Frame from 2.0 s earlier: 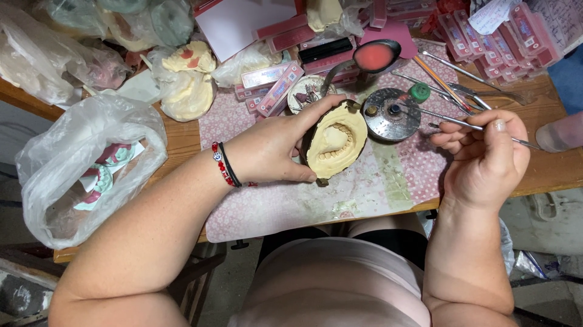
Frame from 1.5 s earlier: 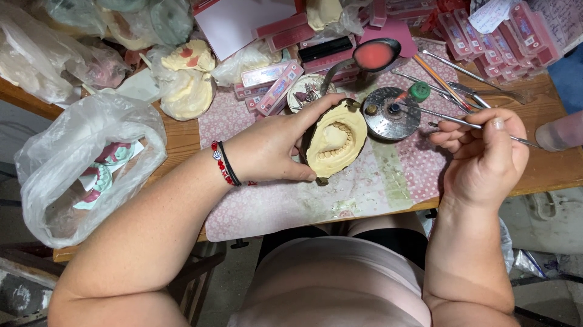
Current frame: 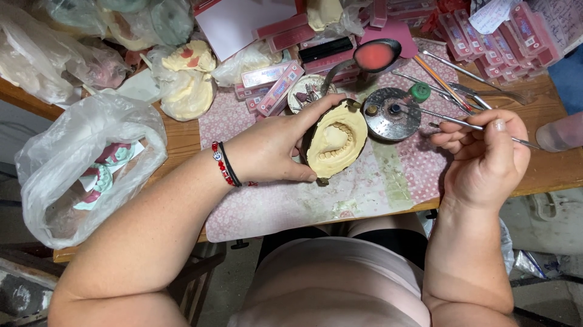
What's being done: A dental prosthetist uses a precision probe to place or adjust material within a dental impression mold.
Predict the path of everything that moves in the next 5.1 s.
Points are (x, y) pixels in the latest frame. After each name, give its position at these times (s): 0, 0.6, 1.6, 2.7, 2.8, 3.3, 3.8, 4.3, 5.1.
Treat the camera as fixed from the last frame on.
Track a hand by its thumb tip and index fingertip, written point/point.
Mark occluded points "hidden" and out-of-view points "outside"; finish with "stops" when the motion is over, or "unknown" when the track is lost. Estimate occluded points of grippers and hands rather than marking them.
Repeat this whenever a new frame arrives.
double-ended metal dental probe: (474, 127) (473, 127) (474, 128) (474, 127) (474, 127) (474, 128) (474, 128) (473, 127) (405, 180)
right hand: (493, 122)/(475, 122) (493, 121)/(474, 122) (493, 122)/(475, 122) (493, 122)/(474, 123) (494, 121)/(474, 123) (494, 122)/(475, 122) (493, 122)/(474, 124) (493, 122)/(474, 123) (423, 180)/(410, 177)

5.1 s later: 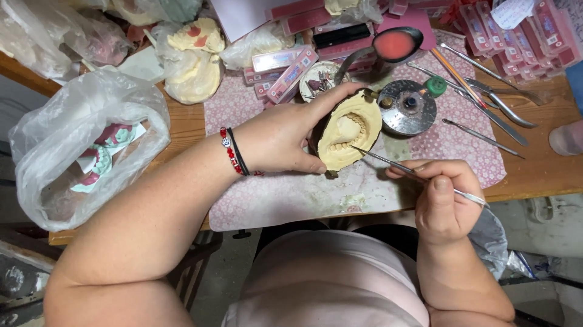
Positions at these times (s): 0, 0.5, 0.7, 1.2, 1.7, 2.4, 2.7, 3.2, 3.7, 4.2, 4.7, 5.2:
double-ended metal dental probe: (419, 176) (415, 175) (409, 182) (399, 159) (402, 158) (405, 139) (415, 138) (414, 162) (429, 170) (412, 168) (432, 169) (503, 125)
right hand: (438, 177)/(423, 173) (433, 177)/(420, 174) (419, 181)/(409, 181) (389, 151)/(388, 161) (385, 149)/(373, 155) (401, 131)/(381, 137) (409, 126)/(389, 140) (421, 156)/(391, 151) (435, 168)/(404, 163) (422, 166)/(401, 161) (437, 161)/(416, 164) (533, 115)/(498, 120)

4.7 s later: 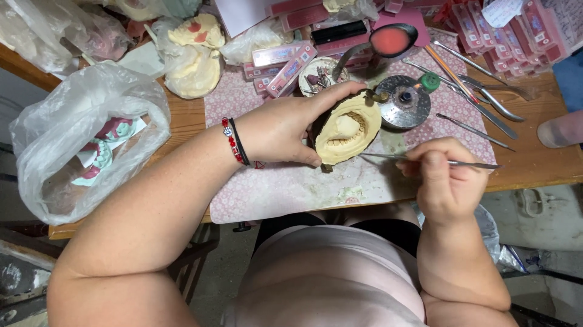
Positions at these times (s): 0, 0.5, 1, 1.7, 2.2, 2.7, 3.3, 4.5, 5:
double-ended metal dental probe: (427, 160) (494, 117) (491, 112) (489, 115) (488, 116) (484, 117) stops
left hand: (320, 167)/(361, 83) (319, 165)/(361, 85) (323, 165)/(352, 86) (323, 167)/(357, 85) (317, 165)/(350, 79) (318, 166)/(348, 79) (323, 167)/(356, 87) stops
right hand: (432, 152)/(412, 156) (522, 107)/(489, 113) (510, 103)/(486, 106) (512, 106)/(482, 109) (504, 109)/(482, 109) (504, 111)/(483, 111) (500, 116)/(483, 112) stops

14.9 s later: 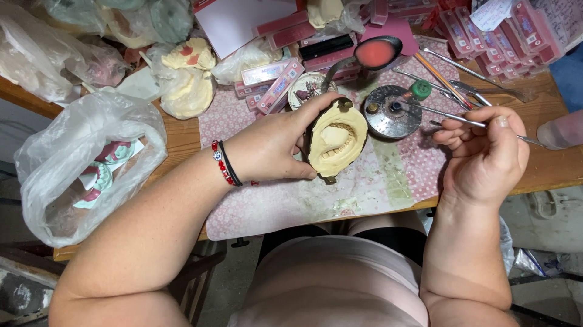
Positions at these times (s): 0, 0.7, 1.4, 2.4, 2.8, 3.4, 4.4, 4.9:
double-ended metal dental probe: (475, 124) (475, 123) (475, 123) (419, 175) (406, 174) (405, 166) (390, 155) (384, 147)
right hand: (496, 120)/(474, 118) (496, 120)/(474, 117) (493, 120)/(474, 118) (440, 175)/(424, 171) (421, 174)/(408, 170) (411, 159)/(402, 165) (370, 146)/(359, 160) (375, 141)/(357, 151)

